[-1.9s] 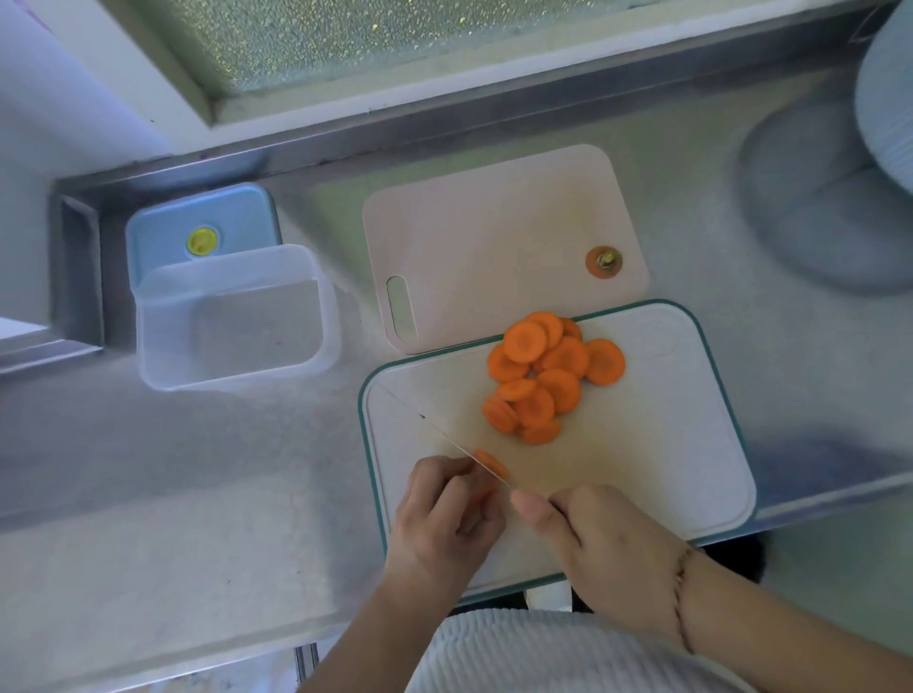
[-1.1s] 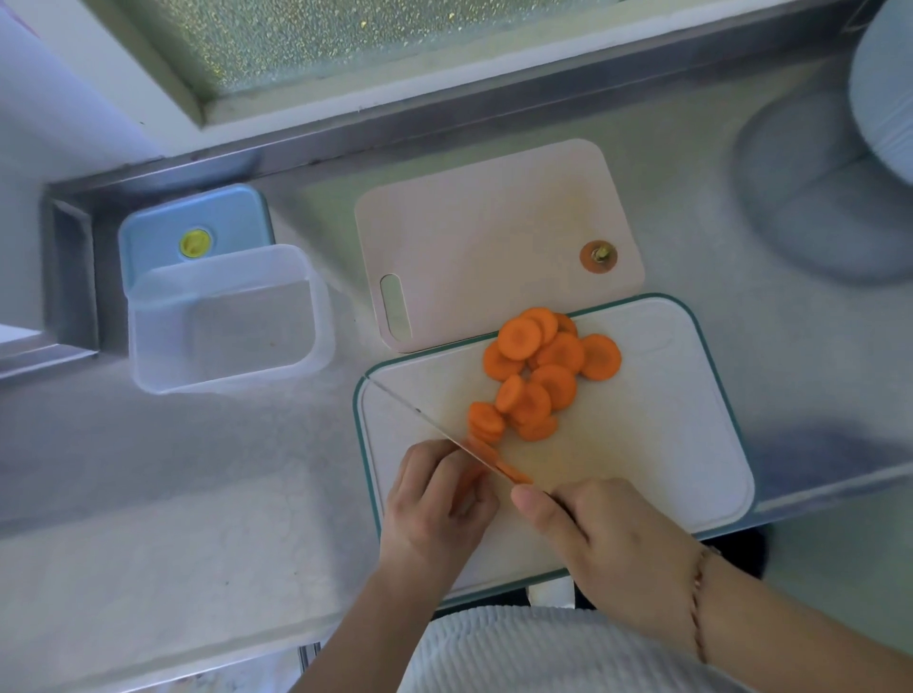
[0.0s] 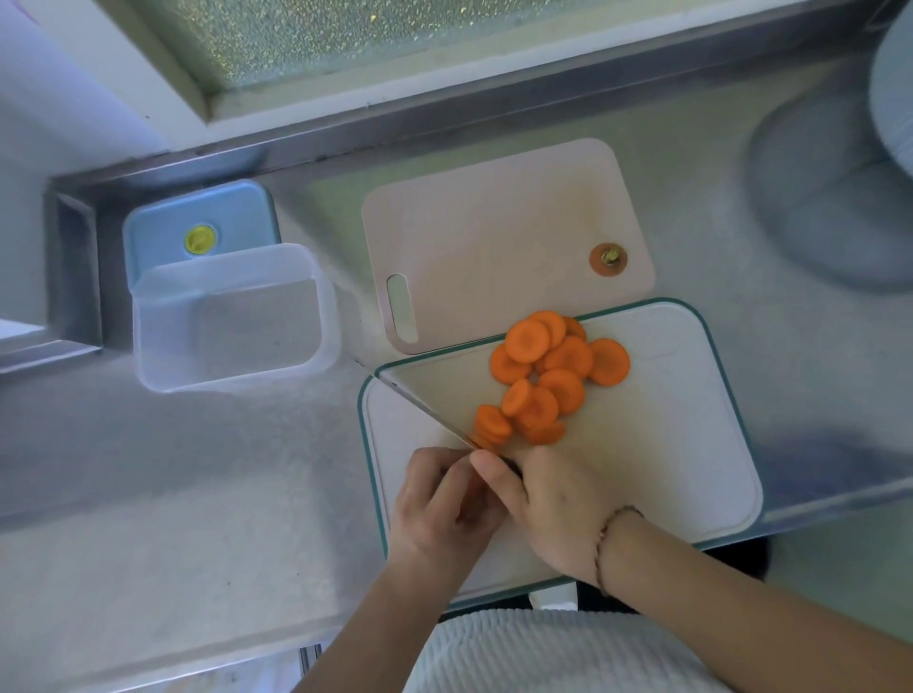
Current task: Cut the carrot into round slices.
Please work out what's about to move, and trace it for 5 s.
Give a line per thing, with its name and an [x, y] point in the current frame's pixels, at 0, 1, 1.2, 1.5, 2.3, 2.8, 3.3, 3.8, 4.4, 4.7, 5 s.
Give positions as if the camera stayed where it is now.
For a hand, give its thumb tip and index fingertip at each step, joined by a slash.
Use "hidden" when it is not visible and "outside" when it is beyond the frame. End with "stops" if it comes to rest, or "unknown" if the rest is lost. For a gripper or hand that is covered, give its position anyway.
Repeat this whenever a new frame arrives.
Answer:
cleaver with black handle: [435, 417] [588, 479] [598, 472] [599, 462] [548, 481] [512, 478] [496, 471] [456, 450] [428, 432] [446, 451] [456, 461]
carrot piece: [472, 486] [456, 476] [450, 476] [448, 488] [498, 488] [494, 492] [489, 496] [483, 498] [480, 507] [477, 502] [478, 500]
left hand: [489, 471]/[481, 459] [467, 478]/[460, 455] [460, 479]/[454, 458] [456, 493]/[452, 469] [500, 476]/[507, 459] [492, 481]/[496, 467] [493, 481]/[490, 480] [496, 489]/[490, 478] [499, 482]/[484, 493] stops
right hand: [480, 454]/[509, 500] [646, 502]/[726, 518] [663, 486]/[749, 501] [655, 462]/[736, 452] [595, 512]/[655, 549] [589, 535]/[648, 581] [570, 519]/[628, 570] [523, 494]/[582, 543] [485, 465]/[499, 495] [517, 497]/[571, 548] [522, 506]/[582, 559]

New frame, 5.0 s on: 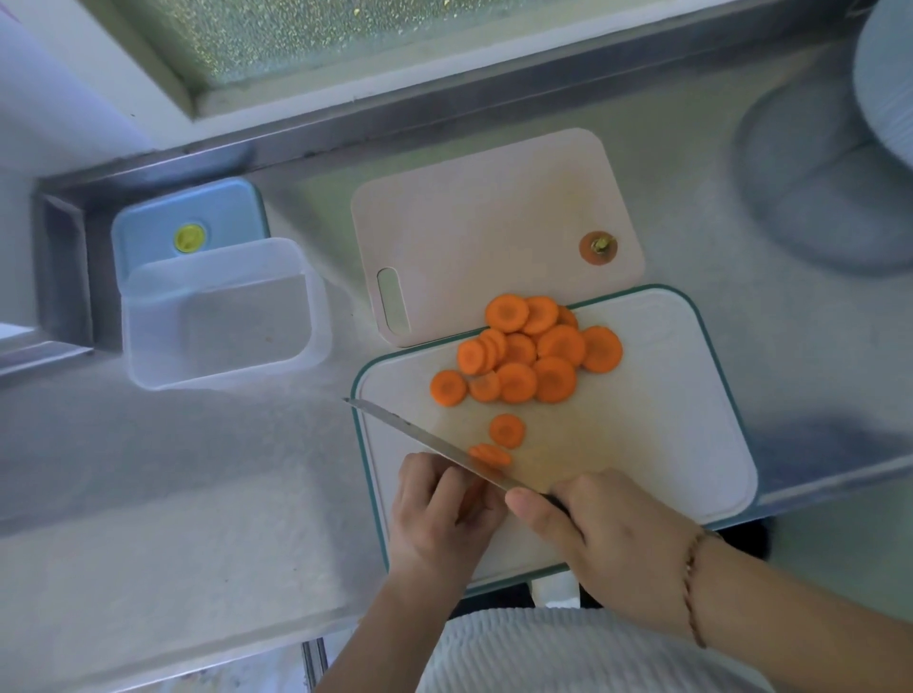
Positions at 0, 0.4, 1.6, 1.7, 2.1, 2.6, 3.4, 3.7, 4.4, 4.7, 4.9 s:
cleaver with black handle: [448, 450] [408, 425] [438, 463] [433, 463] [384, 433] [429, 475] [425, 484] [377, 451] [399, 465] [392, 473] [407, 486]
carrot piece: [472, 490] [465, 496] [466, 497] [466, 498] [459, 506] [459, 509] [456, 514] [449, 521] [450, 519] [447, 517] [445, 514]
left hand: [489, 475]/[475, 479] [481, 472]/[463, 477] [479, 493]/[467, 490] [481, 488]/[466, 488] [469, 478]/[459, 473] [473, 481]/[457, 493] [466, 487]/[450, 499] [447, 482]/[449, 488] [464, 496]/[451, 497] [456, 496]/[446, 496] [450, 497]/[441, 510]
right hand: [514, 492]/[576, 545] [456, 450]/[508, 500] [509, 509]/[572, 554] [506, 506]/[569, 553] [430, 459]/[480, 499] [488, 510]/[559, 554] [484, 526]/[555, 562] [424, 479]/[475, 513] [458, 495]/[512, 532] [456, 508]/[489, 561] [469, 526]/[537, 567]

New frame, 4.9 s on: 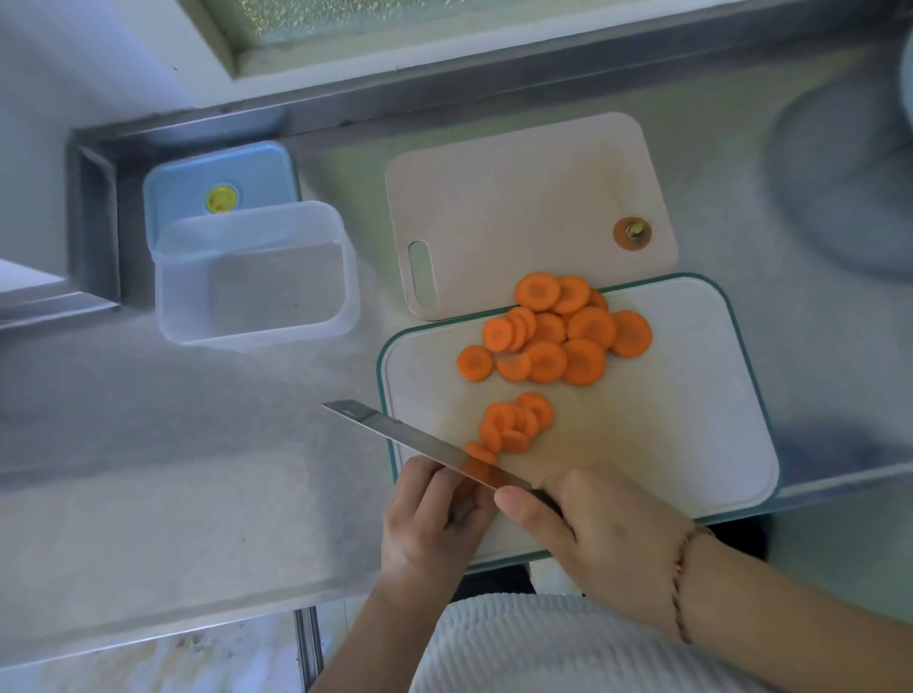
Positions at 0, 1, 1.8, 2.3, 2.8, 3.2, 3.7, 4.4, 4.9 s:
cleaver with black handle: [439, 451] [430, 455] [421, 457] [407, 446] [410, 455] [415, 467] [419, 460] [410, 473] [377, 445]
carrot piece: [466, 487] [465, 492] [461, 494] [456, 499] [456, 496] [454, 501] [457, 496] [452, 506] [452, 502]
left hand: [471, 472]/[464, 482] [470, 467]/[464, 478] [462, 480]/[460, 487] [468, 470]/[459, 491] [464, 475]/[458, 481] [448, 474]/[446, 506] [459, 479]/[455, 494] [453, 479]/[450, 505] [455, 478]/[455, 487]
right hand: [505, 491]/[565, 539] [494, 495]/[535, 553] [489, 497]/[541, 552] [465, 477]/[515, 526] [473, 491]/[520, 547] [481, 508]/[544, 548] [482, 501]/[549, 547] [470, 515]/[529, 554] [429, 477]/[475, 519]

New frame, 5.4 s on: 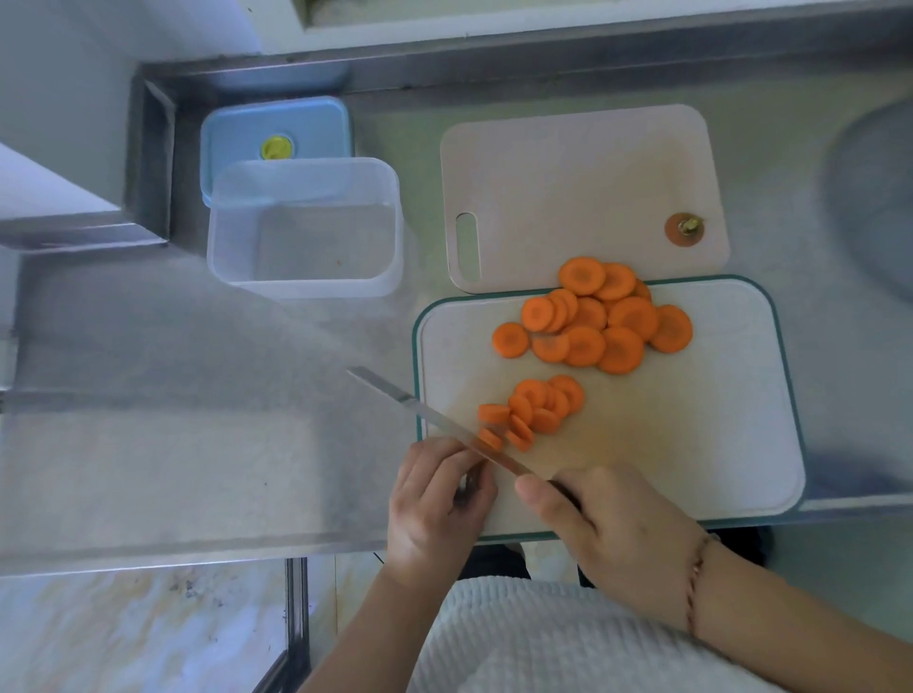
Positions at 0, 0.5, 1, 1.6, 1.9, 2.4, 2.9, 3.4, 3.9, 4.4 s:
cleaver with black handle: [449, 427] [438, 422] [425, 399] [602, 348] [627, 357] [729, 351] [849, 297] [680, 369] [697, 396] [737, 385]
carrot piece: [472, 469] [474, 468] [465, 405] [455, 328] [453, 327] [541, 264] [664, 239] stops
pile of carrot slices: [586, 332] [586, 332] [586, 332] [586, 332] [586, 332] [586, 332] [586, 332] [586, 332] [589, 319] [565, 339]
small carrot sliver: hidden hidden hidden hidden hidden hidden hidden [765, 346] [781, 364] [764, 286]
left hand: [474, 459]/[471, 459] [476, 457]/[469, 462] [488, 455]/[481, 451] [447, 344]/[452, 328] [457, 366]/[446, 311] [523, 268]/[537, 251] [646, 231]/[641, 195] [577, 474]/[496, 377] [521, 342]/[483, 285] [725, 331]/[708, 340]
right hand: [523, 479]/[578, 535] [508, 473]/[567, 519] [493, 429]/[494, 454] [668, 385]/[672, 479] [689, 398]/[698, 486] [794, 402]/[793, 493] outside/[908, 454] [864, 457]/[805, 430] [902, 512]/[791, 423] [774, 404]/[802, 431]

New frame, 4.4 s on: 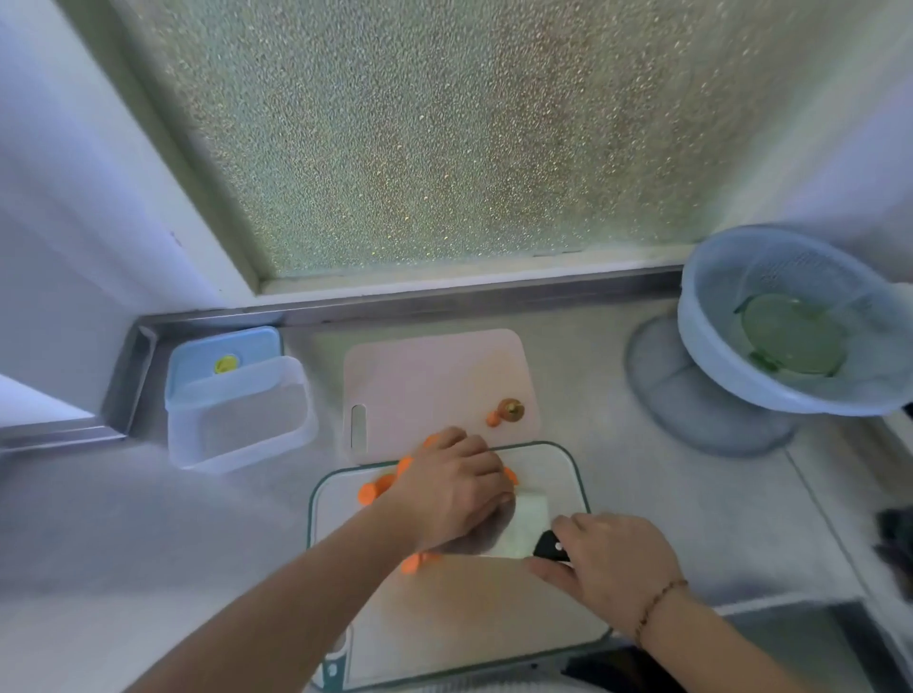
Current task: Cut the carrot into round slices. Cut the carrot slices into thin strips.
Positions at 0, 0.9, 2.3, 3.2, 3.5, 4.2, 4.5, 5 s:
cleaver with black handle: [516, 526] [615, 549] [531, 484] [461, 500] [493, 509] [541, 572] [542, 567] [534, 572]
large round carrot slice: hidden hidden [457, 602] [453, 603] [457, 601] [491, 588] stops
small carrot sliver: [499, 461] [504, 402] stops
left hand: [502, 488]/[497, 495] [497, 415]/[491, 416] [460, 622]/[457, 590] [454, 629]/[430, 591] [460, 615]/[453, 602] [456, 542]/[458, 531] [449, 509]/[443, 507] [401, 471]/[389, 464]
right hand: [525, 538]/[573, 559] [664, 567]/[673, 592] [572, 519]/[603, 568] [482, 532]/[508, 585] [528, 551]/[563, 603] [582, 624]/[616, 684] [590, 618]/[621, 673] [580, 616]/[618, 673]

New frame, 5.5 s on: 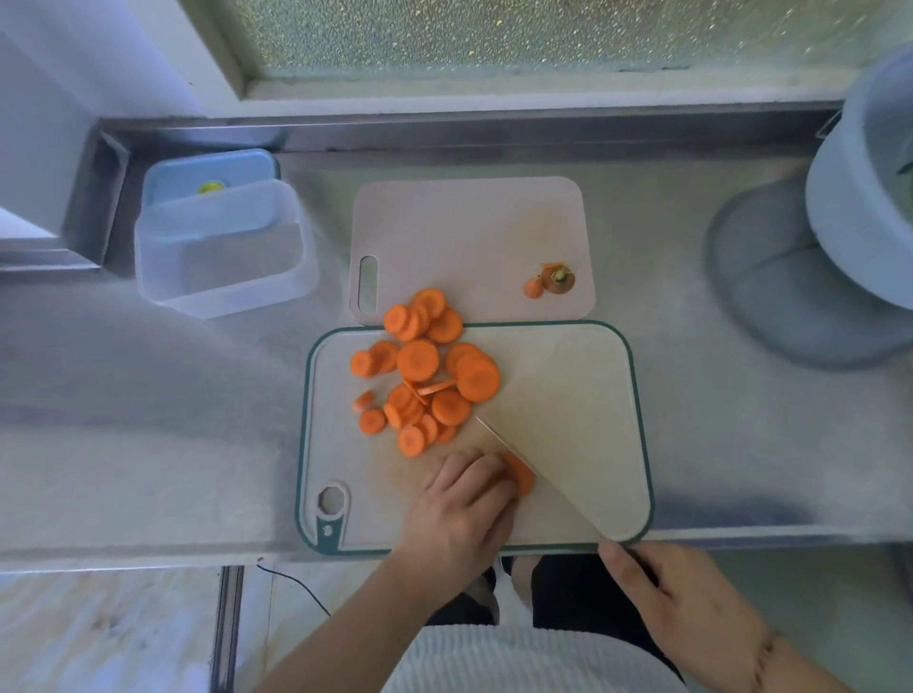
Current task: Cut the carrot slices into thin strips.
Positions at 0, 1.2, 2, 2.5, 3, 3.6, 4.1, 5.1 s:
cleaver with black handle: [548, 487] [534, 476] [528, 483] [540, 501] [548, 515] [538, 506] [524, 497] [657, 470]
large round carrot slice: [515, 474] [516, 471] [516, 479] [517, 485] [514, 490] [517, 492] [515, 490] [550, 498]
left hand: [509, 494]/[512, 485] [519, 495]/[523, 485] [517, 496]/[514, 490] [510, 498]/[512, 489] [509, 500]/[507, 494] [500, 497]/[498, 499] [495, 498]/[498, 499] [564, 535]/[577, 507]
right hand: [600, 536]/[634, 590] [584, 522]/[644, 581] [586, 518]/[644, 576] [605, 549]/[671, 606] [609, 565]/[675, 625] [603, 552]/[675, 605] [577, 533]/[609, 612] [720, 513]/[766, 603]

